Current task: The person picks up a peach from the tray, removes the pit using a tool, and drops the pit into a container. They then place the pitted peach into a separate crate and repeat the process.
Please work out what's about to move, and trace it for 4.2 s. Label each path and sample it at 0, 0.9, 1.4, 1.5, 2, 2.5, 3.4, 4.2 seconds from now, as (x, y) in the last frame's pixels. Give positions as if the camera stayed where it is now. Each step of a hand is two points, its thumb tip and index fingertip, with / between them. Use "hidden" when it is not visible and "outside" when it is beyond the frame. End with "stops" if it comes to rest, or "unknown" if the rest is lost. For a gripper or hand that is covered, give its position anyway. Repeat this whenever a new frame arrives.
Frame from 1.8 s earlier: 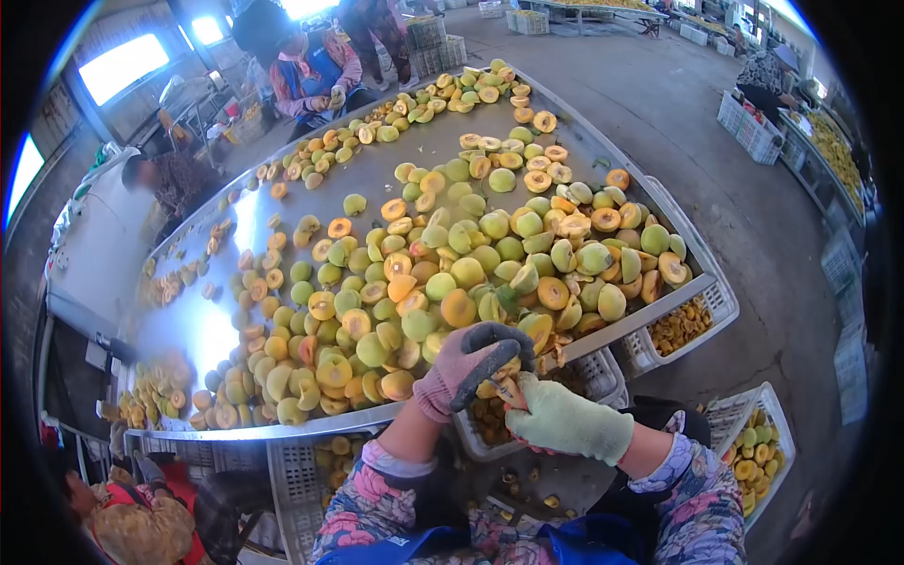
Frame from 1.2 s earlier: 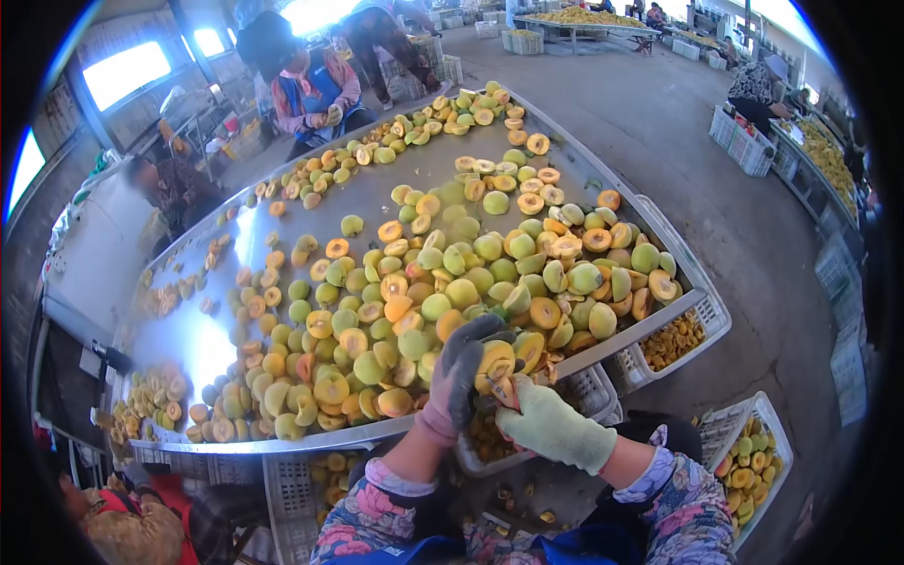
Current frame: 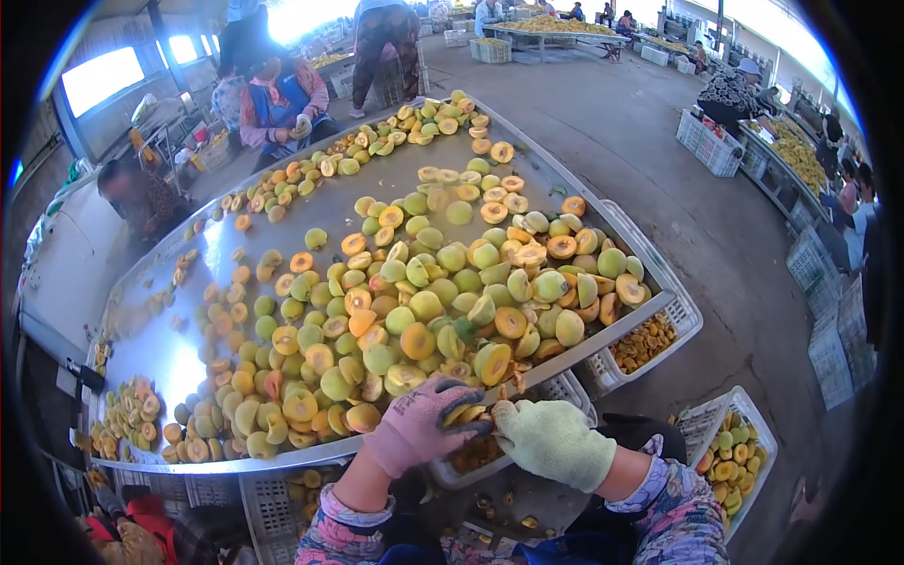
metal pitting tool: (496, 414) (523, 424) (520, 374) (537, 355) (536, 209) (511, 220) (513, 212) (486, 391)
yellow peach half: (465, 414) (327, 446) hidden hidden hidden hidden hidden hidden
left hand: (473, 424)/(476, 395) (306, 427)/(317, 414) (389, 464)/(365, 429) (469, 443)/(455, 399) (497, 427)/(508, 396) (520, 446)/(532, 415) (503, 428)/(508, 387) (431, 381)/(452, 346)
right hand: (504, 433)/(509, 419) (532, 437)/(540, 423) (520, 391)/(537, 379) (532, 368)/(550, 361) (538, 220)/(546, 214) (512, 239)/(524, 238) (507, 235)/(520, 226) (477, 416)/(493, 407)

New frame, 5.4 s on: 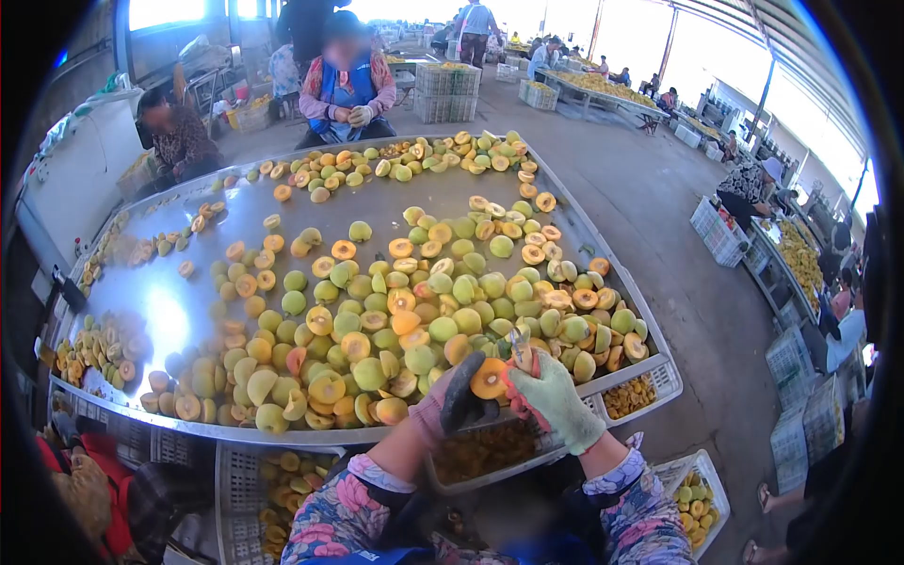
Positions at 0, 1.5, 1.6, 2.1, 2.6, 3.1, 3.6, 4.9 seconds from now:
metal pitting tool: (523, 355) (480, 412) (479, 414) (477, 416) (471, 416) (473, 416) (486, 413) (527, 408)
yellow peach half: (489, 379) (470, 392) (470, 392) (470, 393) (464, 392) (468, 391) (476, 400) (476, 403)
left hand: (476, 347)/(503, 364) (495, 396)/(477, 353) (498, 407)/(475, 349) (493, 396)/(482, 371) (482, 397)/(482, 378) (496, 400)/(481, 372) (493, 405)/(490, 379) (490, 360)/(500, 389)
right hand: (509, 368)/(510, 372) (470, 431)/(477, 431) (474, 430)/(482, 427) (471, 432)/(482, 426) (466, 429)/(474, 415) (467, 435)/(476, 431) (496, 429)/(506, 416) (533, 410)/(542, 395)

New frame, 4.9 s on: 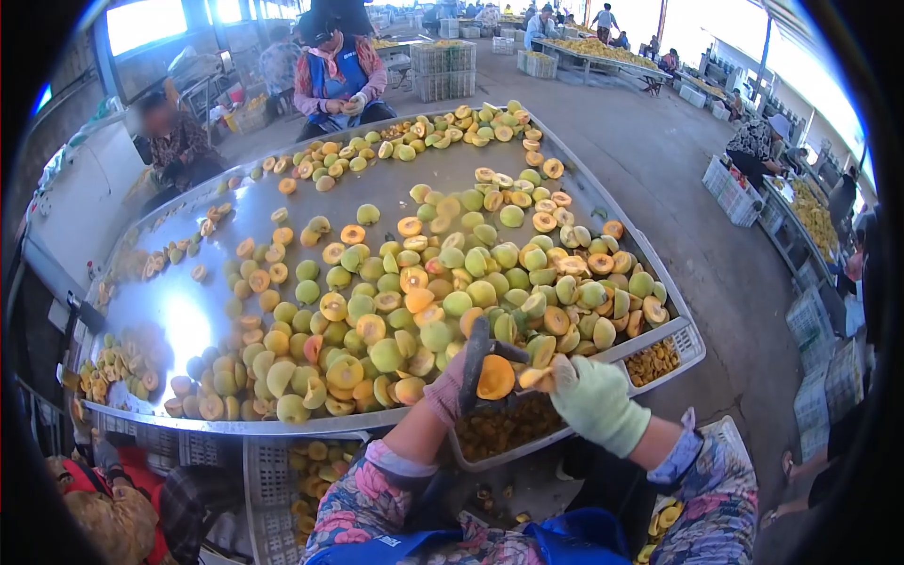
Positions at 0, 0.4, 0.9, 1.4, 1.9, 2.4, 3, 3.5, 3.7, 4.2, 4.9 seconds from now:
metal pitting tool: (545, 379) (544, 419) (594, 405) (602, 243) (577, 234) (565, 322) (517, 369) (515, 375) (517, 376) (515, 395) (621, 351)
yellow peach half: (493, 377) (523, 411) hidden hidden hidden hidden hidden hidden hidden hidden hidden
yellow peach half: (572, 266) (572, 266) (572, 266) (572, 266) (570, 263) (509, 340) (505, 348) (507, 351) (507, 352) (511, 356) hidden
left hand: (504, 331)/(517, 360) (529, 417)/(533, 399) (514, 408)/(504, 373) (441, 430)/(431, 393) (531, 352)/(535, 330) (490, 321)/(505, 315) (520, 352)/(518, 329) (527, 363)/(513, 330) (527, 357)/(516, 332) (505, 350)/(528, 337) (367, 426)/(358, 415)
right hand: (552, 380)/(560, 365) (554, 430)/(561, 417) (596, 419)/(606, 410) (603, 256)/(602, 265) (571, 255)/(576, 251) (554, 334)/(565, 311) (518, 390)/(526, 374) (513, 395)/(519, 383) (507, 399)/(507, 402) (506, 421)/(503, 422) (621, 367)/(631, 363)

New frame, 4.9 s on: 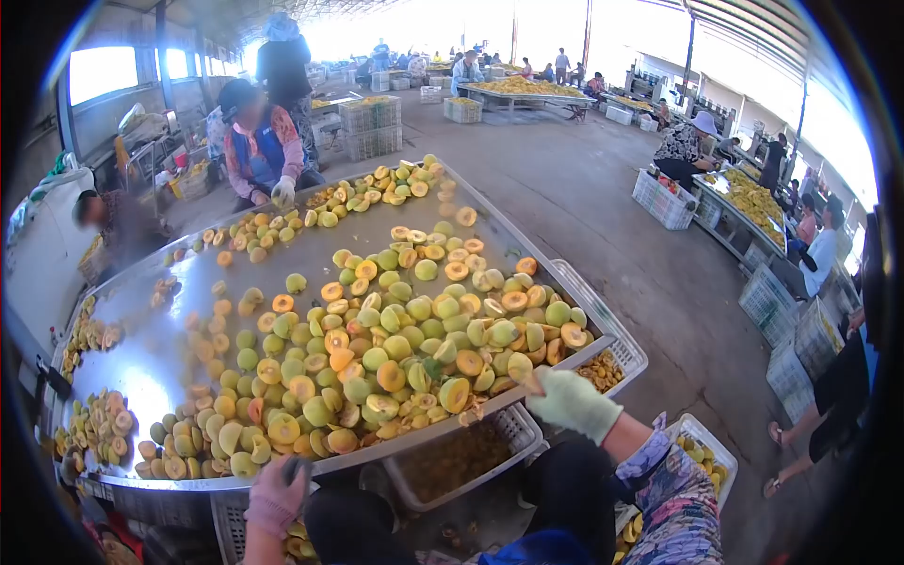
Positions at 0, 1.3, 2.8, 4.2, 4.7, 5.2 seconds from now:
metal pitting tool: (530, 381) (493, 278) (415, 412) (415, 417) (410, 408) (434, 358)
yellow peach half: (514, 301) (483, 298) (392, 401) (401, 407) (395, 400) (405, 375)
left hand: (303, 473)/(296, 464) (410, 373)/(423, 362) (413, 399)/(401, 382) (400, 377)/(411, 391) (389, 379)/(401, 373) (371, 368)/(402, 352)
right hand: (532, 396)/(543, 390) (487, 297)/(498, 278) (418, 433)/(424, 414) (425, 430)/(433, 414) (420, 423)/(423, 405) (420, 375)/(421, 372)

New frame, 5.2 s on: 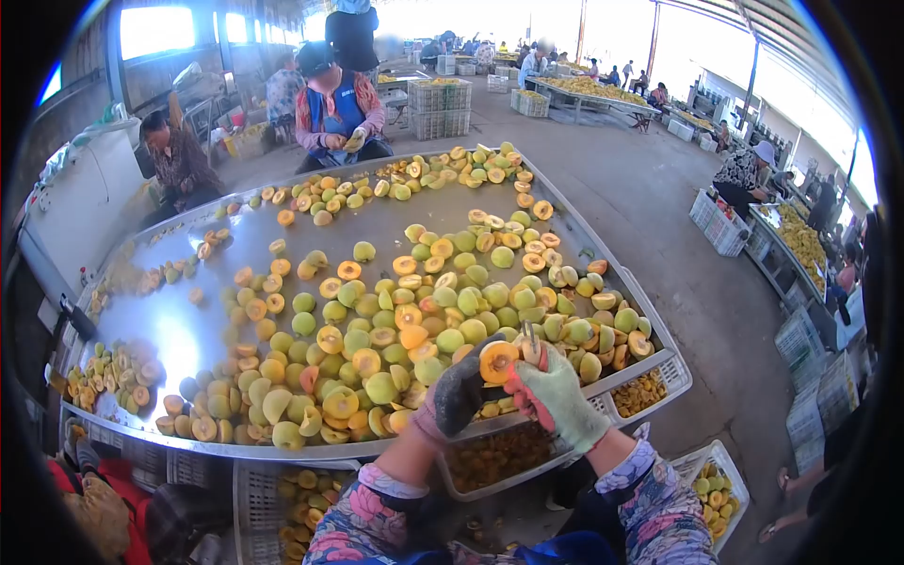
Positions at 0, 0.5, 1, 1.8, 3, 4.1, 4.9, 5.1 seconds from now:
metal pitting tool: (531, 347) (513, 386) (502, 390) (482, 401) (486, 412) (520, 439) (532, 442) (557, 446)
yellow peach half: (499, 362) (483, 377) (480, 385) (472, 384) (477, 391) (487, 389) (533, 434) (544, 444)
left hand: (466, 351)/(494, 337) (466, 351)/(497, 355) (495, 385)/(479, 357) (448, 353)/(479, 366) (472, 345)/(492, 377) (470, 349)/(496, 365) (483, 475)/(485, 447) (536, 454)/(541, 435)
right hand: (515, 364)/(513, 360) (518, 400)/(525, 384) (498, 411)/(507, 393) (478, 417)/(484, 407) (478, 436)/(485, 436) (535, 444)/(536, 434) (536, 455)/(545, 442) (562, 454)/(569, 443)

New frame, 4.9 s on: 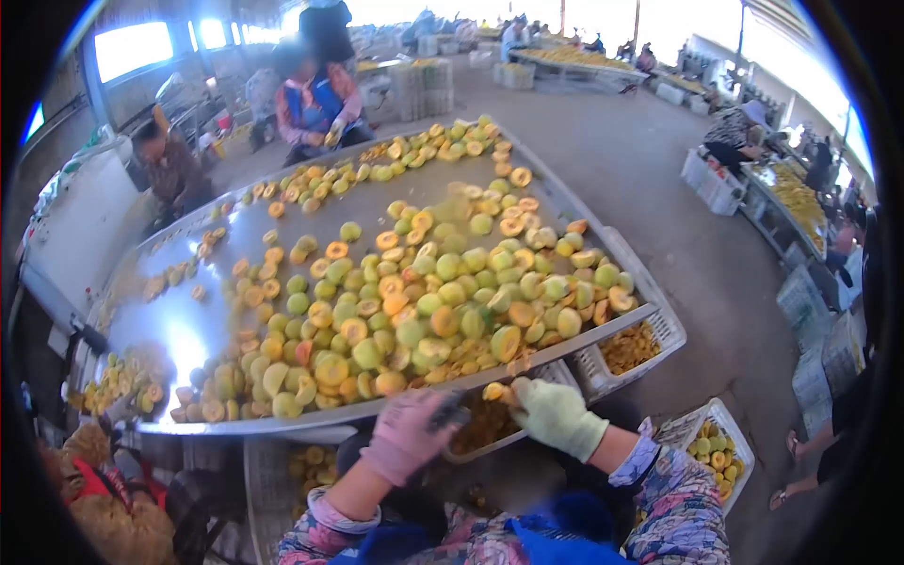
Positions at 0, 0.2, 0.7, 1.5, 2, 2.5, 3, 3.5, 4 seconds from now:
metal pitting tool: (507, 395) (533, 398) (520, 380) (572, 240) (540, 274) (526, 364) (491, 360) (488, 374) (482, 381)
yellow peach half: (583, 258) (583, 258) (583, 258) (575, 258) (529, 288) (477, 350) (474, 352) (473, 362) (471, 366)
left hand: (456, 425)/(455, 398) (511, 407)/(515, 387) (510, 386)/(502, 375) (483, 352)/(485, 336) (473, 330)/(484, 323) (479, 362)/(488, 335) (489, 370)/(478, 322) (489, 359)/(483, 339) (488, 361)/(477, 339)
right hand: (512, 408)/(520, 394) (538, 407)/(545, 395) (527, 390)/(536, 380) (568, 259)/(586, 244) (529, 309)/(538, 276) (519, 382)/(523, 361) (494, 374)/(503, 357) (487, 392)/(495, 375) (479, 400)/(489, 376)

